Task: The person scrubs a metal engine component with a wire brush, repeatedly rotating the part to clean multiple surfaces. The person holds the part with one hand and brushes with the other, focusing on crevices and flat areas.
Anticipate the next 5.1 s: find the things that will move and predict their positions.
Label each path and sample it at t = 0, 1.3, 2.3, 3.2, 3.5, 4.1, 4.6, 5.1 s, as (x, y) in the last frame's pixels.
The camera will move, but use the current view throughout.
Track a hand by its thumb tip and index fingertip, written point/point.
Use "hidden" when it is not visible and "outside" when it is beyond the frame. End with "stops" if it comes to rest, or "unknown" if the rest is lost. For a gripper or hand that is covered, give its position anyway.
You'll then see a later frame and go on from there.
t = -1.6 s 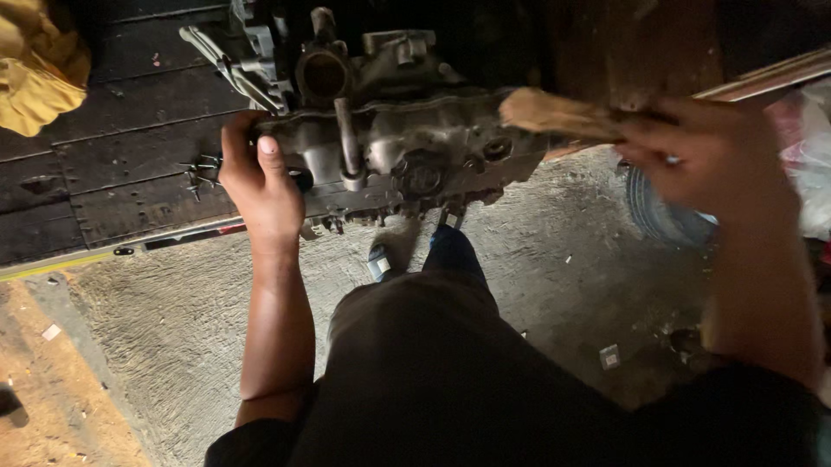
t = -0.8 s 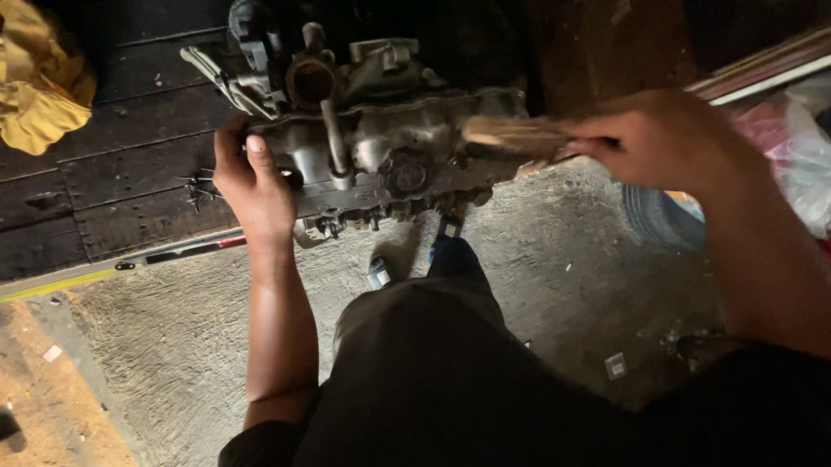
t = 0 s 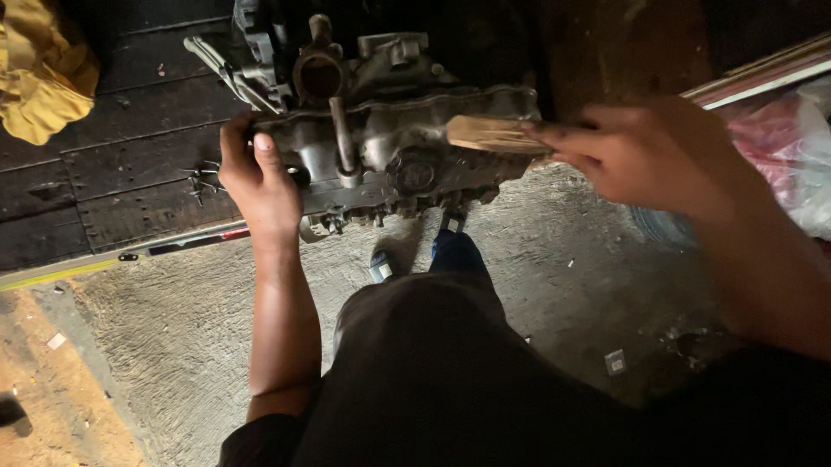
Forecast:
metal Suzuki valve cover: (400, 153) (401, 158) (383, 152) (391, 154) (398, 161) (386, 156) (384, 147) (379, 149)
wooden-handled wire brush: (526, 136) (584, 116) (448, 143) (435, 126) (482, 13) (432, 126) (416, 108) (478, 98)
left hand: (264, 134)/(256, 116) (268, 140)/(262, 124) (276, 173)/(261, 136) (276, 188)/(265, 140) (278, 190)/(266, 149) (276, 185)/(262, 141) (260, 172)/(257, 128) (254, 158)/(254, 125)
right hand: (561, 163)/(537, 142) (610, 151)/(608, 135) (476, 124)/(469, 123) (466, 109)/(450, 101) (513, 35)/outside (468, 145)/(446, 112) (444, 132)/(432, 100) (504, 124)/(497, 96)

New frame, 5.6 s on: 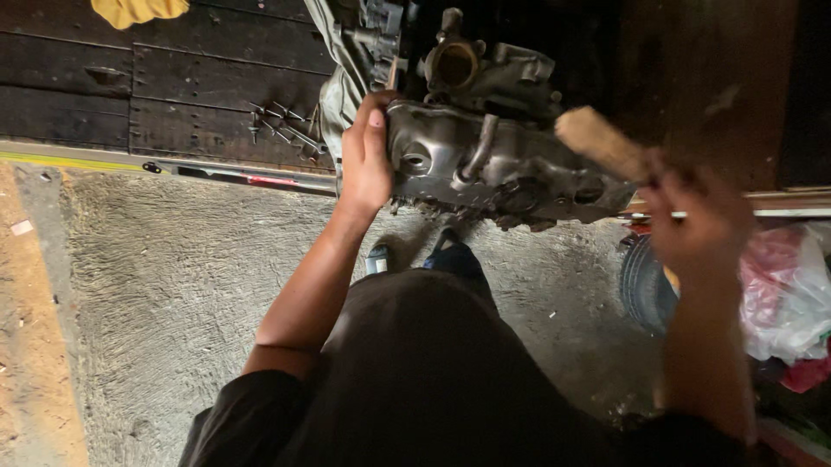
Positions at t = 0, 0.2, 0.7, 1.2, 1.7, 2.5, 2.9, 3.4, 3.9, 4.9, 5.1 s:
metal Suzuki valve cover: (509, 166) (504, 170) (496, 176) (490, 191) (470, 200) (479, 192) (478, 191) (455, 182) (463, 176) (484, 205) (504, 194)
wooden-handled wire brush: (626, 158) (591, 176) (588, 181) (660, 200) (651, 218) (712, 223) (662, 242) (637, 221) (620, 237) (628, 234) (600, 273)
left hand: (372, 112)/(399, 100) (358, 117)/(391, 104) (342, 133)/(383, 126) (369, 148)/(381, 155) (335, 162)/(367, 152) (360, 169)/(376, 156) (377, 181)/(363, 158) (343, 149)/(363, 139) (363, 148)/(380, 120) (369, 158)/(365, 150) (386, 141)/(377, 142)
right hand: (649, 183)/(655, 162) (608, 202)/(616, 183) (621, 220)/(629, 201) (684, 224)/(695, 205) (666, 243)/(671, 231) (715, 243)/(726, 229) (676, 255)/(674, 239) (641, 244)/(642, 224) (618, 266)/(627, 245) (624, 267)/(635, 241) (601, 294)/(608, 269)

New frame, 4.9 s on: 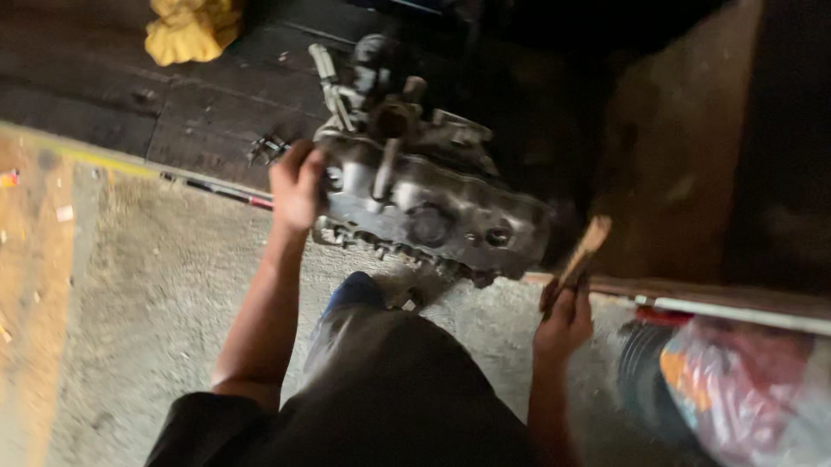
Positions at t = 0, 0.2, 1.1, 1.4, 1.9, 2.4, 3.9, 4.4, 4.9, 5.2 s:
metal Suzuki valve cover: (428, 210) (442, 200) (454, 173) (462, 169) (442, 160) (444, 151) (466, 165) (450, 170) (454, 175) (461, 179)
wooden-handled wire brush: (575, 263) (550, 302) (607, 258) (597, 285) (424, 112) (424, 79) (404, 68) (554, 219) (623, 270) (605, 240)
left hand: (320, 148)/(326, 146) (336, 136)/(337, 140) (373, 138)/(367, 127) (378, 139)/(378, 127) (322, 127)/(376, 127) (344, 124)/(382, 116) (379, 113)/(392, 129) (384, 106)/(393, 112) (364, 101)/(375, 103) (362, 104)/(379, 106)
right hand: (568, 295)/(582, 271) (548, 323)/(560, 299) (602, 277)/(589, 274) (600, 311)/(586, 314) (448, 138)/(438, 100) (445, 96)/(448, 89) (427, 101)/(412, 49) (557, 261)/(573, 231) (608, 287)/(618, 272) (599, 244)/(599, 225)

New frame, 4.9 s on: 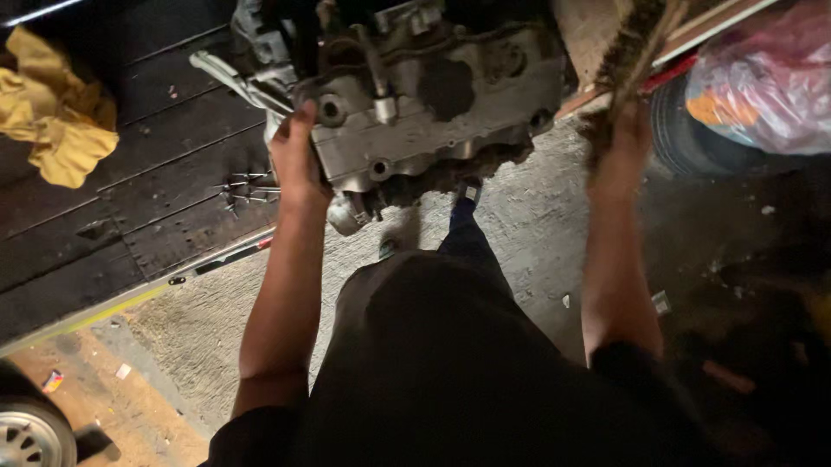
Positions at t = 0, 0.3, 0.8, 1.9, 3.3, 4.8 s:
metal Suzuki valve cover: (431, 110) (438, 111) (445, 88) (437, 88) (419, 115) (434, 107)
wooden-handled wire brush: (628, 75) (592, 64) (602, 1) (585, 14) (461, 195) (433, 168)
left hand: (306, 105)/(312, 104) (306, 110)/(316, 105) (296, 89)/(319, 87) (295, 82)/(316, 73) (315, 114)/(298, 93) (295, 129)/(296, 106)
right hand: (629, 99)/(623, 82) (591, 71)/(575, 58) (602, 15)/outside (581, 23)/(584, 2) (468, 209)/(465, 178) (447, 189)/(440, 158)

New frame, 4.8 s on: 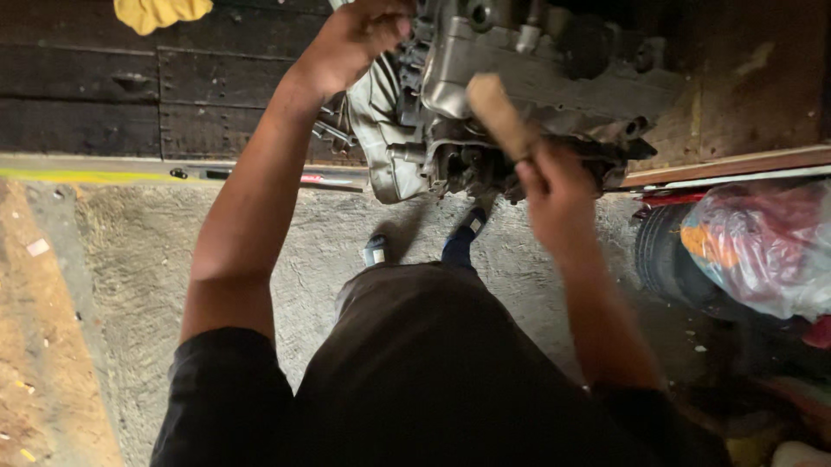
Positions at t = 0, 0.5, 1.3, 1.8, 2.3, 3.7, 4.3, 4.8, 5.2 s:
metal Suzuki valve cover: (552, 71) (552, 71) (596, 104) (594, 102) (598, 99) (610, 104) (602, 102) (606, 94) (606, 95)
wooden-handled wire brush: (517, 136) (508, 163) (538, 200) (587, 198) (676, 179) (712, 151) (714, 138) (681, 148) (681, 142)
left hand: (406, 29)/(414, 11) (318, 58)/(337, 49) (491, 47)/outside (487, 53)/(462, 2) (487, 51)/(459, 1) (499, 69)/(460, 24) (503, 73)/(450, 27) (508, 68)/(452, 20) (508, 68)/(450, 21)
right hand: (519, 163)/(528, 130) (525, 181)/(527, 161) (537, 230)/(535, 222) (575, 223)/(571, 220) (648, 209)/(668, 195) (716, 174)/(716, 141) (728, 183)/(727, 158) (706, 181)/(705, 167) (697, 177)/(696, 161)

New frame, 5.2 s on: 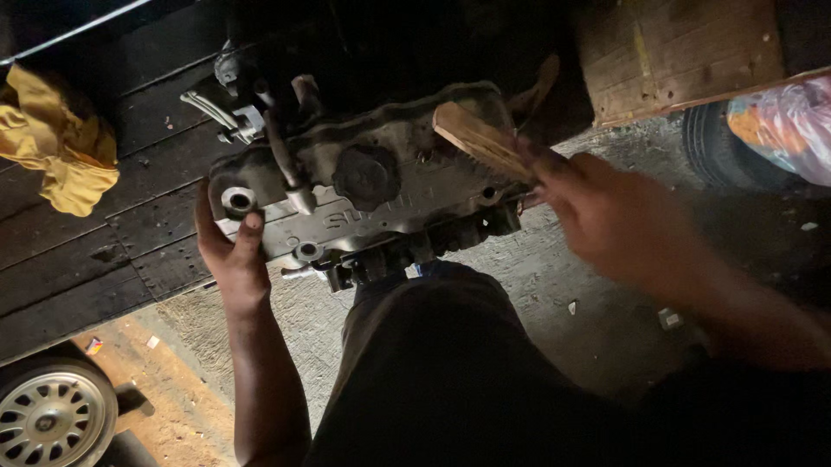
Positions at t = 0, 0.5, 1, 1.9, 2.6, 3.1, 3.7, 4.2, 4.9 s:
wooden-handled wire brush: (509, 153) (511, 153) (516, 146) (496, 129) (526, 145) (520, 128) (490, 152) (491, 150) (524, 63)
right hand: (547, 189)/(539, 167) (545, 197)/(532, 153) (543, 184)/(527, 134) (520, 177)/(507, 135) (547, 183)/(540, 153) (555, 177)/(538, 144) (527, 186)/(507, 150) (520, 184)/(512, 150) (548, 96)/(535, 67)

